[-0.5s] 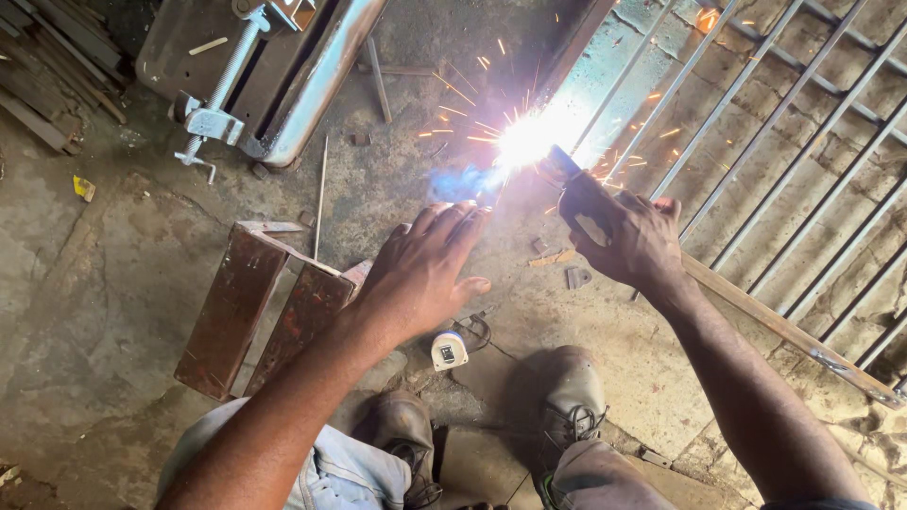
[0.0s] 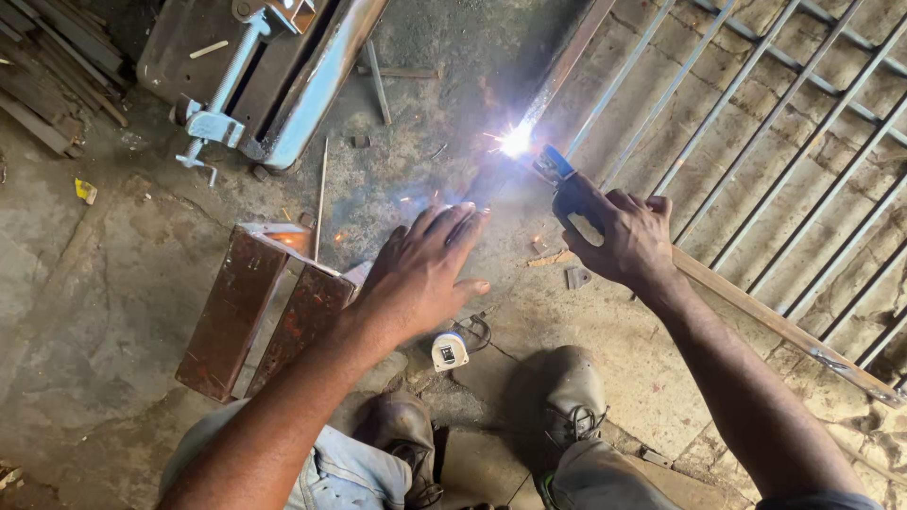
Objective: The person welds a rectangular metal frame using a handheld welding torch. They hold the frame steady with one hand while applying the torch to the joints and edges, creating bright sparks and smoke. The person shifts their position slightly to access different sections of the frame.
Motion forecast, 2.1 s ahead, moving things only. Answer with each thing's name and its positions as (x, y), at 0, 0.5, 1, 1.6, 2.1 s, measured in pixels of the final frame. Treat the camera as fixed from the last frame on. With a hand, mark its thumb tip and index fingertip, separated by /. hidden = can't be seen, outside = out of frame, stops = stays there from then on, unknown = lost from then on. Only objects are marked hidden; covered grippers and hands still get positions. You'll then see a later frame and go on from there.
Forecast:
handheld welding torch (electrode holder): (575, 193) (577, 197) (646, 180) (788, 283) (782, 314)
left hand: (480, 291)/(475, 210) (458, 278)/(446, 222) (528, 317)/(520, 289) (583, 285)/(585, 276) (613, 253)/(589, 272)
right hand: (567, 237)/(579, 172) (573, 237)/(566, 183) (638, 224)/(659, 169) (824, 304)/(787, 265) (764, 346)/(787, 305)

